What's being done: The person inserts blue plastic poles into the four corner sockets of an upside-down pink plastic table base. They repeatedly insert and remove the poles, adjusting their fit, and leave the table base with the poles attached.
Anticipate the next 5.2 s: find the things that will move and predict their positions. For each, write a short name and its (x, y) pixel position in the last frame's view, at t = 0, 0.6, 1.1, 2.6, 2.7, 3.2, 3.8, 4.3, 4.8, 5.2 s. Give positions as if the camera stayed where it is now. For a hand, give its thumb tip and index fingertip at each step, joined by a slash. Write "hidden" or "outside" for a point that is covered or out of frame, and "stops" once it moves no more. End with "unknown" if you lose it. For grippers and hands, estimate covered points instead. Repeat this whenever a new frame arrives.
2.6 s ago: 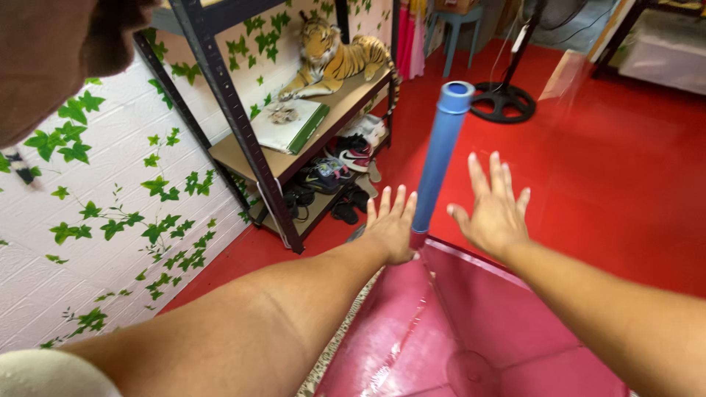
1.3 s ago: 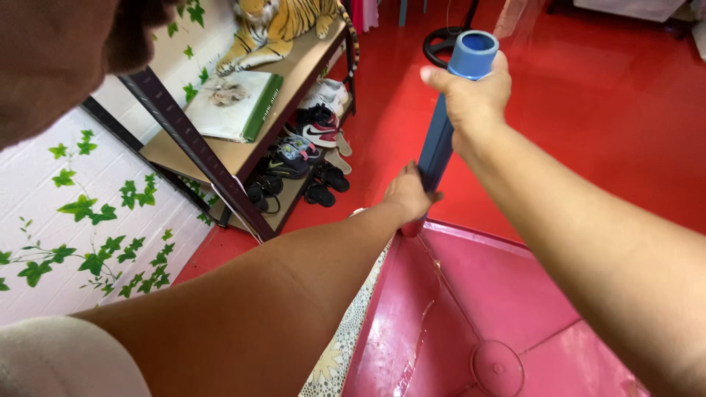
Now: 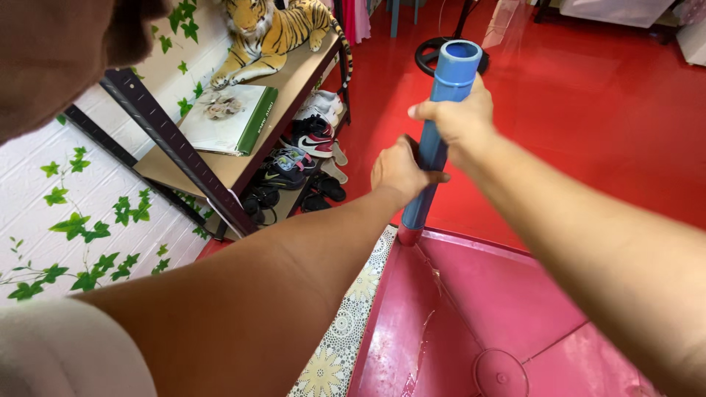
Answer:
blue plastic pole: (435, 141) (433, 136) (442, 114) outside outside outside outside outside outside outside
left hand: (441, 183)/(412, 158) (443, 180)/(410, 158) (434, 181)/(417, 145) outside outside outside outside outside outside/(621, 386) outside
right hand: (416, 112)/(442, 84) (420, 114)/(456, 101) (446, 84)/(450, 52) outside outside outside outside outside outside outside

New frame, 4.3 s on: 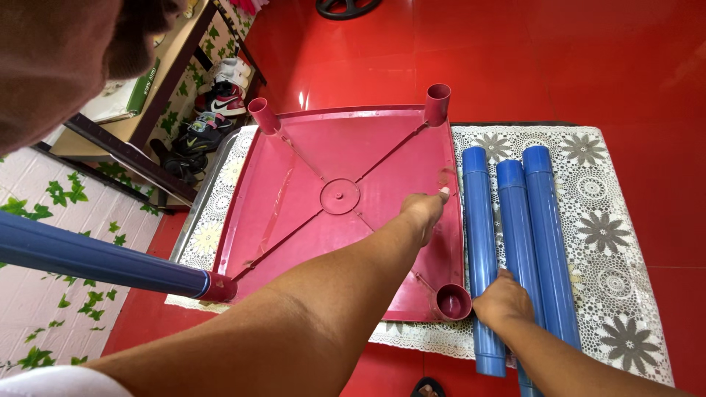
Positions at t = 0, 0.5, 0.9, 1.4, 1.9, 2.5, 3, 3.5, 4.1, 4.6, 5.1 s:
blue plastic pole: (481, 254) (353, 244) stops
blue plastic pole: (94, 260) (94, 260) (94, 260) (94, 260) (46, 262) (79, 244) (75, 253) (80, 255) (76, 248) (98, 246) (79, 249)
left hand: (446, 190)/(427, 198) (412, 171)/(371, 142) (280, 182)/(240, 123) (166, 175)/(124, 116) outside (124, 264)/(135, 220) (120, 266)/(134, 212) (118, 260)/(115, 230) (134, 255)/(128, 229) (143, 256)/(136, 225) (130, 261)/(123, 230)
right hand: (473, 302)/(506, 270) (430, 245)/(463, 191) (313, 219)/(322, 139) (141, 260)/(146, 186) outside outside outside outside outside outside outside

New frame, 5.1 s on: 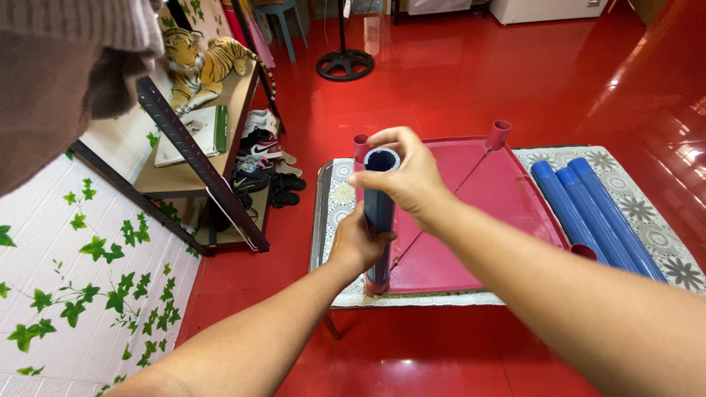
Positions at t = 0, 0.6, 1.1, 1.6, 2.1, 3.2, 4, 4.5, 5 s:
left hand: (395, 236)/(376, 216) (389, 244)/(378, 217) (394, 241)/(379, 213) (394, 246)/(380, 221) (393, 251)/(380, 220) (392, 250)/(375, 227) (395, 244)/(382, 218) (393, 253)/(376, 230) (391, 256)/(379, 232)
right hand: (356, 182)/(373, 146) (376, 208)/(360, 172) (358, 181)/(371, 155) (358, 183)/(373, 144) (379, 202)/(363, 169) (348, 180)/(360, 161) (371, 176)/(370, 154) (346, 188)/(365, 164) (357, 197)/(392, 162)

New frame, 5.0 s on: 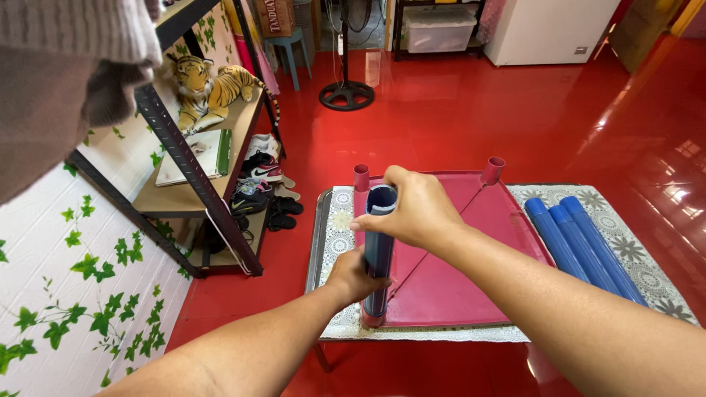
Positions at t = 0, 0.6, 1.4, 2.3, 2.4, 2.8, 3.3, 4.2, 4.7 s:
blue plastic pole: (377, 256) (377, 259) (379, 255) (378, 246) (379, 242) (391, 201) (481, 202) outside outside
left hand: (389, 287)/(377, 262) (386, 286)/(381, 260) (393, 278)/(382, 259) (390, 276)/(379, 252) (389, 277)/(380, 253) (384, 269)/(376, 242) (408, 219)/(419, 189) (641, 246)/(685, 211) outside
right hand: (358, 229)/(392, 197) (386, 238)/(362, 214) (390, 221)/(374, 213) (402, 197)/(376, 196) (391, 183)/(379, 190) (445, 133)/(421, 141) (568, 238)/(590, 218) outside outside

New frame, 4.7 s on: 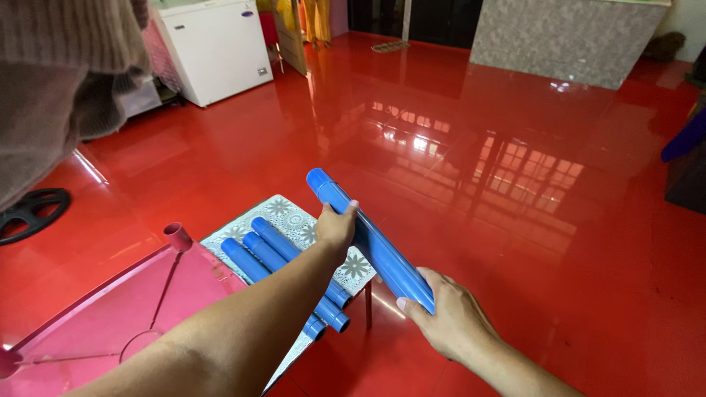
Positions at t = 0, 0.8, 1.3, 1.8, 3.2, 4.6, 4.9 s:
blue plastic pole: (258, 273) (258, 273) (258, 273) (258, 273) (281, 262) (189, 148) (155, 153)
blue plastic pole: (373, 244) (350, 249) (342, 247) (337, 244) (321, 240) stops
left hand: (356, 207)/(339, 207) (342, 222)/(323, 219) (321, 244)/(300, 242) (309, 245)/(289, 243) (276, 267)/(261, 263) (218, 169)/(188, 167) (180, 170)/(156, 170)
right hand: (401, 300)/(413, 272) (374, 257)/(380, 241) (364, 256)/(366, 247) (357, 259)/(368, 243) (306, 299)/(323, 287) (188, 92)/(158, 75) (108, 94)/(95, 68)

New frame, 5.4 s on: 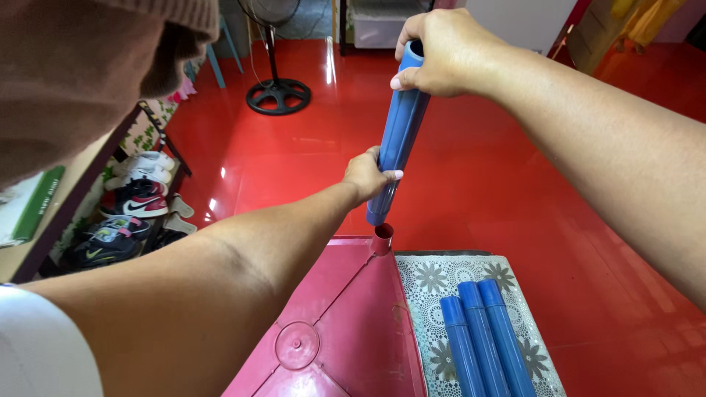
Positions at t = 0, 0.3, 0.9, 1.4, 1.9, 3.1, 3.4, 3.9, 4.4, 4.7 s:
blue plastic pole: (397, 138) (400, 150) (401, 161) (397, 162) (395, 158) (392, 170) (394, 165) (392, 167) (393, 160) (393, 160)
left hand: (401, 174)/(386, 153) (404, 182)/(390, 165) (407, 188)/(394, 177) (414, 160)/(398, 140) (409, 162)/(392, 143) (406, 161)/(397, 140) (410, 157)/(398, 139) (410, 163)/(390, 136) (407, 217)/(382, 159) (405, 238)/(385, 172)
right hand: (397, 88)/(409, 58) (399, 101)/(411, 74) (402, 114)/(411, 92) (400, 115)/(402, 91) (396, 110)/(410, 91) (395, 122)/(401, 104) (392, 120)/(412, 105) (392, 126)/(410, 94) (400, 171)/(439, 101) (407, 210)/(436, 139)

